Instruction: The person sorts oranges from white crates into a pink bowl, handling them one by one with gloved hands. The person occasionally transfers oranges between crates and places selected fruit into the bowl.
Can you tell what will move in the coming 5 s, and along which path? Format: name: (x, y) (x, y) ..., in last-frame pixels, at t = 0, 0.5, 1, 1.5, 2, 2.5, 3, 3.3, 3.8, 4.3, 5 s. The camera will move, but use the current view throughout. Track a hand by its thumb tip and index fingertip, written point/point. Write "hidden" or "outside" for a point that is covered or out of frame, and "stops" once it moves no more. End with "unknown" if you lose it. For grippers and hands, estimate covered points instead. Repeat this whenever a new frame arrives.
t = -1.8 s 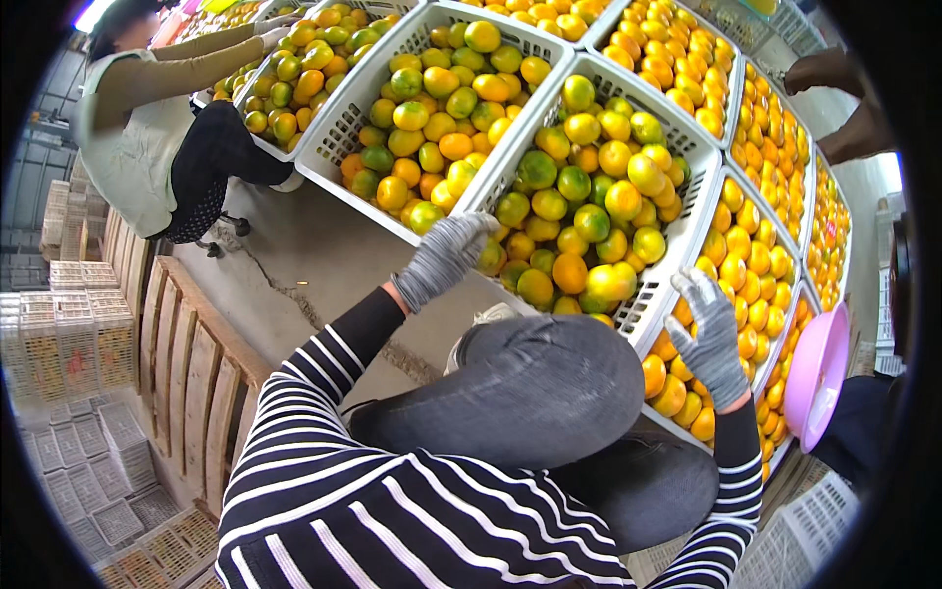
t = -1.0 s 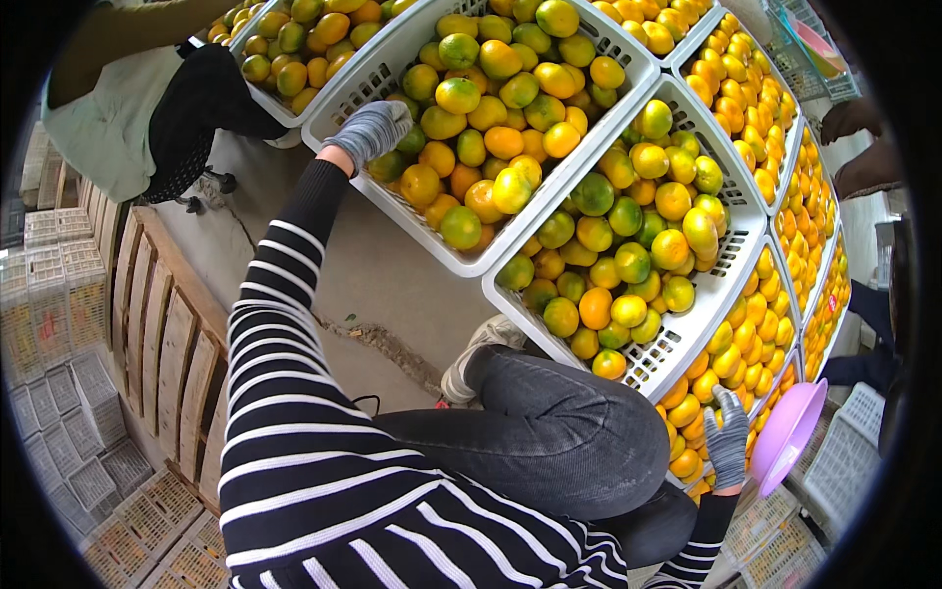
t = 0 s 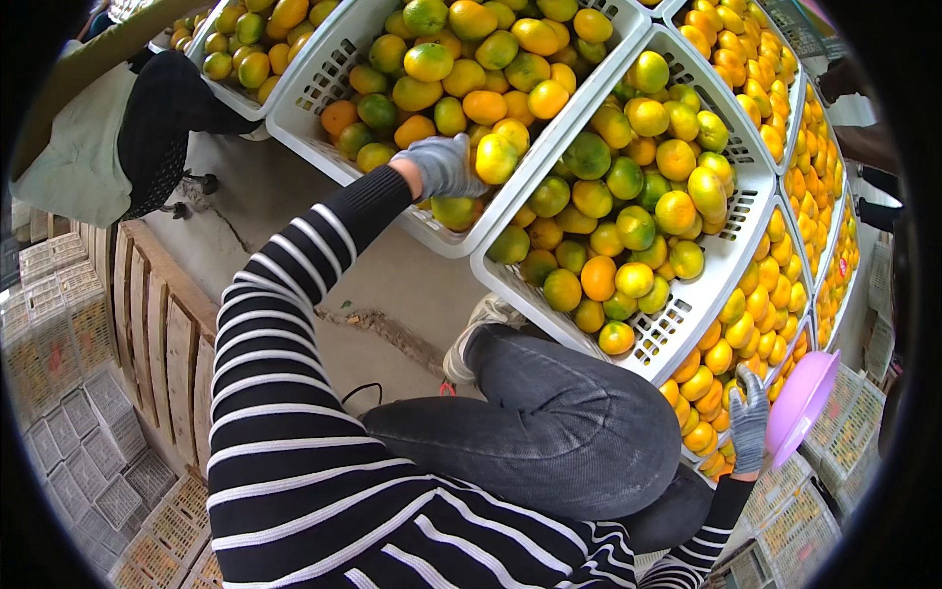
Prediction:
pink plastic bowl: (802, 408) (802, 408) (802, 408) (802, 408) (802, 408) (802, 408) (823, 407) (853, 391) (819, 360) (806, 281) (821, 299)
sheet of red 80 stickers: hidden hidden hidden hidden hidden (819, 465) (819, 465) (819, 465) (819, 465) (819, 465) (800, 277)
yellow orange with green tinge: (495, 158) (642, 160) (769, 418) hidden hidden hidden hidden hidden hidden hidden hidden
left hand: (480, 191)/(461, 158) (613, 207)/(633, 123) (746, 350)/(761, 348) (720, 369)/(742, 362) (711, 362)/(733, 363) (715, 359)/(740, 357) (580, 193)/(591, 147) (695, 331)/(717, 255) (660, 309)/(672, 289) (651, 284)/(656, 238) (767, 281)/(765, 262)
right hand: (736, 391)/(744, 369) (735, 369)/(742, 340) (770, 415)/(771, 406) (707, 391)/(711, 392) (715, 400)/(731, 396) (748, 403)/(760, 394) (800, 436)/(799, 426) (816, 440)/(819, 428) (794, 408)/(788, 400) (782, 359)/(779, 345) (777, 284)/(810, 272)

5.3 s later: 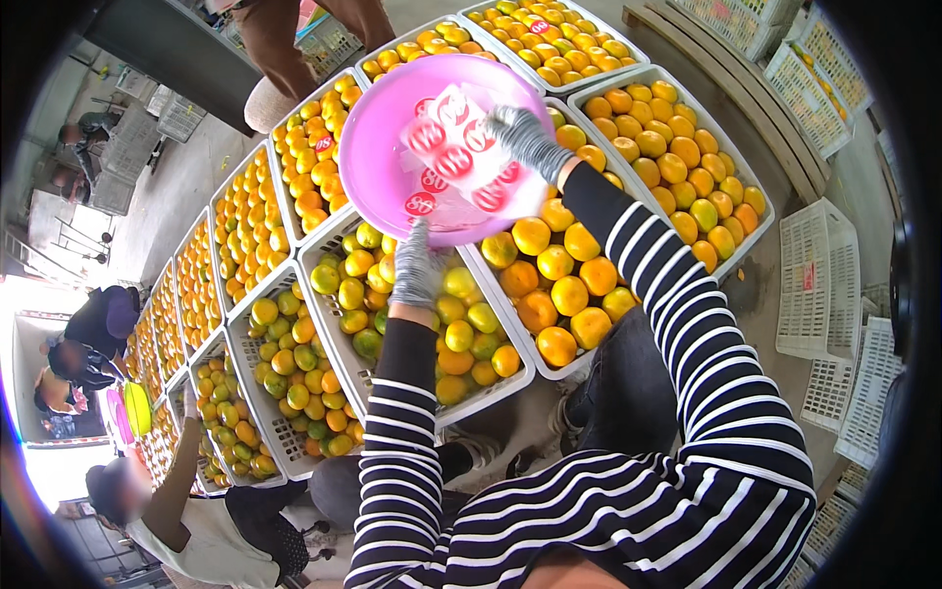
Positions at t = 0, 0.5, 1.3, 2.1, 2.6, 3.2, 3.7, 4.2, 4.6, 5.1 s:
sheet of red 80 stickers: (456, 147) (507, 257) (558, 308) (486, 337) (522, 302) (544, 348) (556, 367) (489, 348) (500, 337) (456, 245)
round red 80 sticker: hidden (550, 251) (610, 268) (644, 172) (653, 141) stops
round red 80 sticker: hidden (503, 201) (523, 262) (438, 310) (487, 264) (531, 338) (571, 264) (584, 209) stops
left hand: (419, 218)/(423, 214) (526, 293)/(522, 269) (511, 344)/(516, 328) (474, 376)/(454, 342) (506, 331)/(502, 308) (544, 365)/(554, 354) (536, 380)/(544, 368) (458, 357)/(460, 326) (464, 351)/(463, 318) (376, 256)/(378, 219)
right hand: (483, 130)/(483, 127) (550, 238)/(549, 190) (630, 258)/(611, 262) (652, 142)/(657, 138) (606, 249)/(599, 212) (546, 354)/(541, 332) (588, 252)/(578, 258) (595, 213)/(595, 188) (592, 204)/(587, 195) (626, 212)/(617, 200)

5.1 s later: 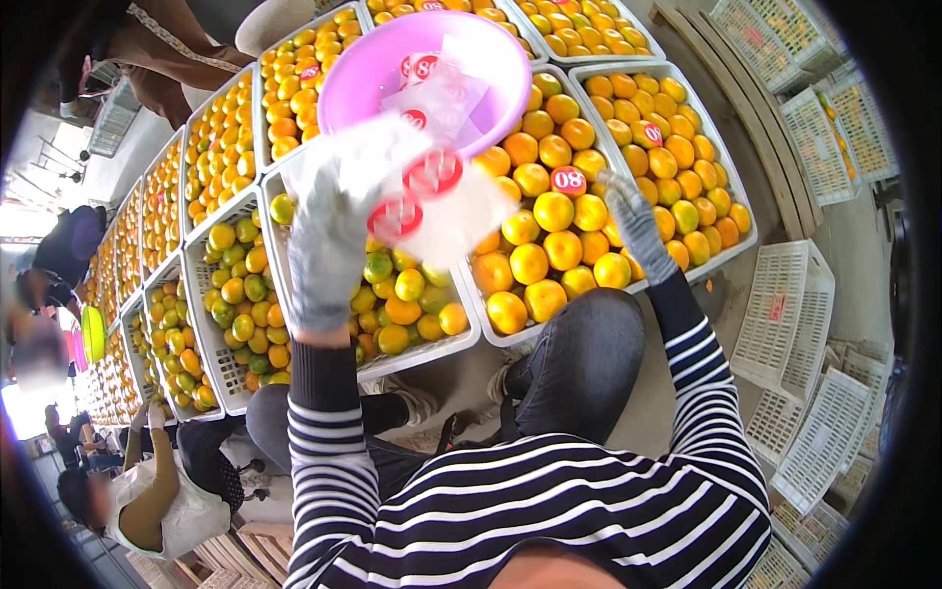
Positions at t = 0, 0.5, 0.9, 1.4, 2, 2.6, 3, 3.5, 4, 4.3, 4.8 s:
pink plastic bowl: (425, 88) (419, 99) (489, 74) stops
sheet of red 80 stickers: (412, 188) (411, 110) stops
deep orange fruit: (403, 308) (403, 308) (403, 308) (403, 308) (386, 319) (382, 117) (345, 147) stops
yellow orange: hidden hidden hidden hidden hidden (341, 189) (357, 180) (362, 175) (455, 44) (439, 70) (439, 70)
yellow orange: hidden hidden hidden hidden hidden (363, 200) (382, 197) (405, 193) (494, 80) (481, 99) (481, 99)
large orange: hidden (314, 246) (314, 246) (314, 246) (314, 246) (314, 246) (314, 246) (314, 246) (314, 246) (314, 246) (341, 321)
left hand: (326, 189)/(336, 151) (320, 167)/(328, 142) (262, 313)/(267, 300) (308, 300)/(302, 288) (308, 303)/(302, 290) (312, 303)/(303, 288) (309, 301)/(300, 287) (312, 301)/(303, 288) (300, 300)/(291, 290) (291, 275)/(284, 261) (380, 354)/(375, 333)
right hand: (604, 192)/(597, 178) (506, 107)/(495, 125) (555, 93)/(550, 101) (459, 194)/(462, 192) (403, 309)/(384, 300) (417, 89)/(418, 72) (370, 185)/(365, 154) (377, 155)/(369, 178) (444, 51)/(451, 32) (328, 219)/(339, 207) (425, 305)/(428, 299)

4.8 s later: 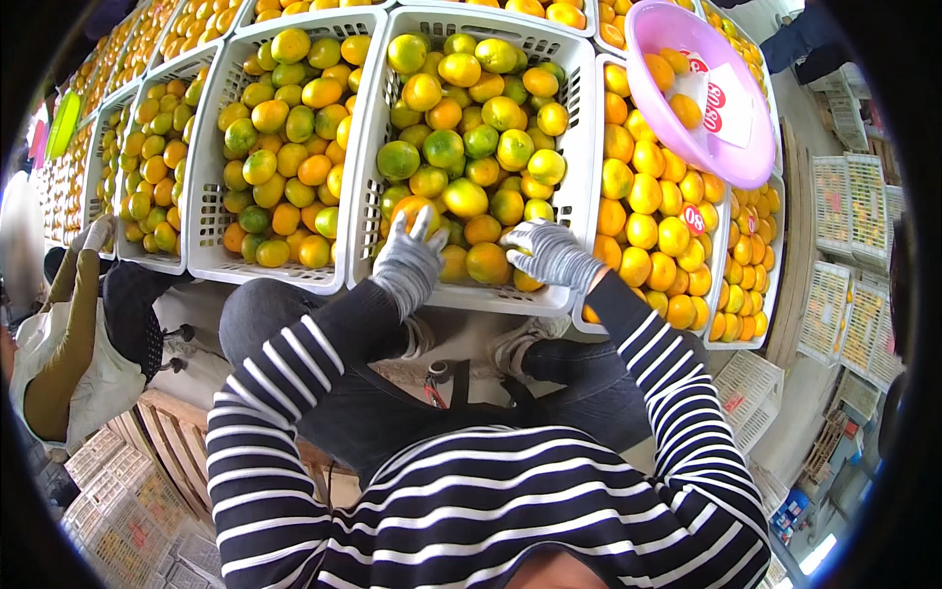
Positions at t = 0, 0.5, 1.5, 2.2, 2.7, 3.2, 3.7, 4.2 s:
large orange: (414, 216) (407, 221) (395, 230) (395, 230) (395, 230) (395, 230) (408, 229) (455, 230)
left hand: (441, 276)/(440, 248) (427, 208)/(421, 202) (457, 265)/(454, 262) (463, 264)/(459, 256) (463, 263)/(454, 251) (366, 171)/(366, 156) (411, 226)/(405, 199) (443, 256)/(463, 190)
right hand: (512, 248)/(510, 240) (436, 171)/(442, 129) (489, 139)/(497, 113) (469, 100)/(485, 97) (431, 109)/(438, 117) (538, 132)/(523, 130) (445, 113)/(455, 72) (508, 239)/(496, 222)

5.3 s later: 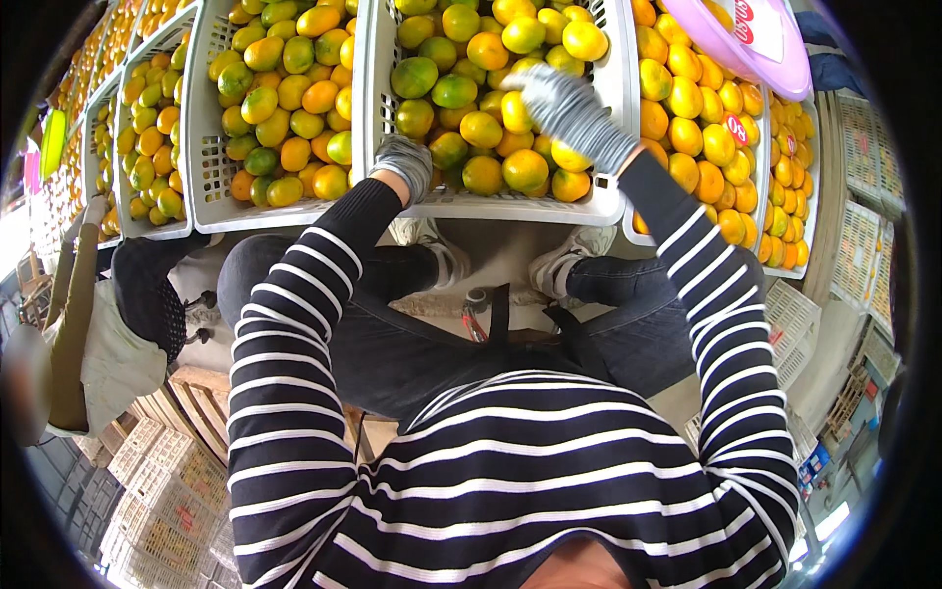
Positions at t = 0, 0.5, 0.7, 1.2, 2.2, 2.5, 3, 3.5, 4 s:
left hand: (421, 170)/(419, 154) (427, 184)/(428, 148) (439, 172)/(440, 144) (452, 176)/(441, 161) (453, 141)/(439, 124) (445, 134)/(438, 119) (447, 143)/(465, 110) (440, 137)/(448, 121) (427, 126)/(441, 103)
right hand: (524, 95)/(510, 79) (456, 182)/(453, 169) (474, 157)/(457, 152) (428, 136)/(426, 98) (482, 123)/(492, 116) (467, 142)/(473, 112) (456, 98)/(468, 70) (423, 112)/(436, 96) (468, 148)/(461, 106)

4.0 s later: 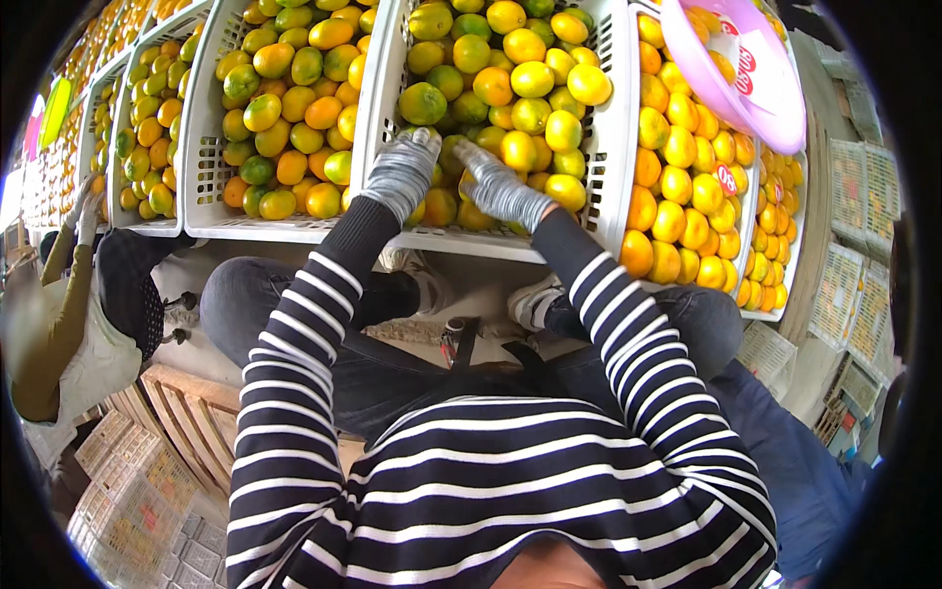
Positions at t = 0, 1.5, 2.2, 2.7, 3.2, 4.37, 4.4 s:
yellow-green orange: hidden (469, 145) (463, 131) (481, 129) (477, 141) (463, 133) (464, 134)
bright yellow orange: hidden hidden hidden (540, 154) (531, 162) (561, 190) (560, 191)
left hand: (421, 157)/(435, 135) (464, 191)/(457, 176) (458, 148)/(457, 127) (469, 148)/(483, 111) (480, 169)/(482, 128) (522, 207)/(494, 152) (524, 208)/(496, 152)
right hand: (458, 183)/(454, 140) (464, 136)/(486, 135) (503, 143)/(491, 123) (485, 177)/(488, 154) (525, 177)/(528, 137) (552, 208)/(551, 186) (558, 206)/(554, 177)

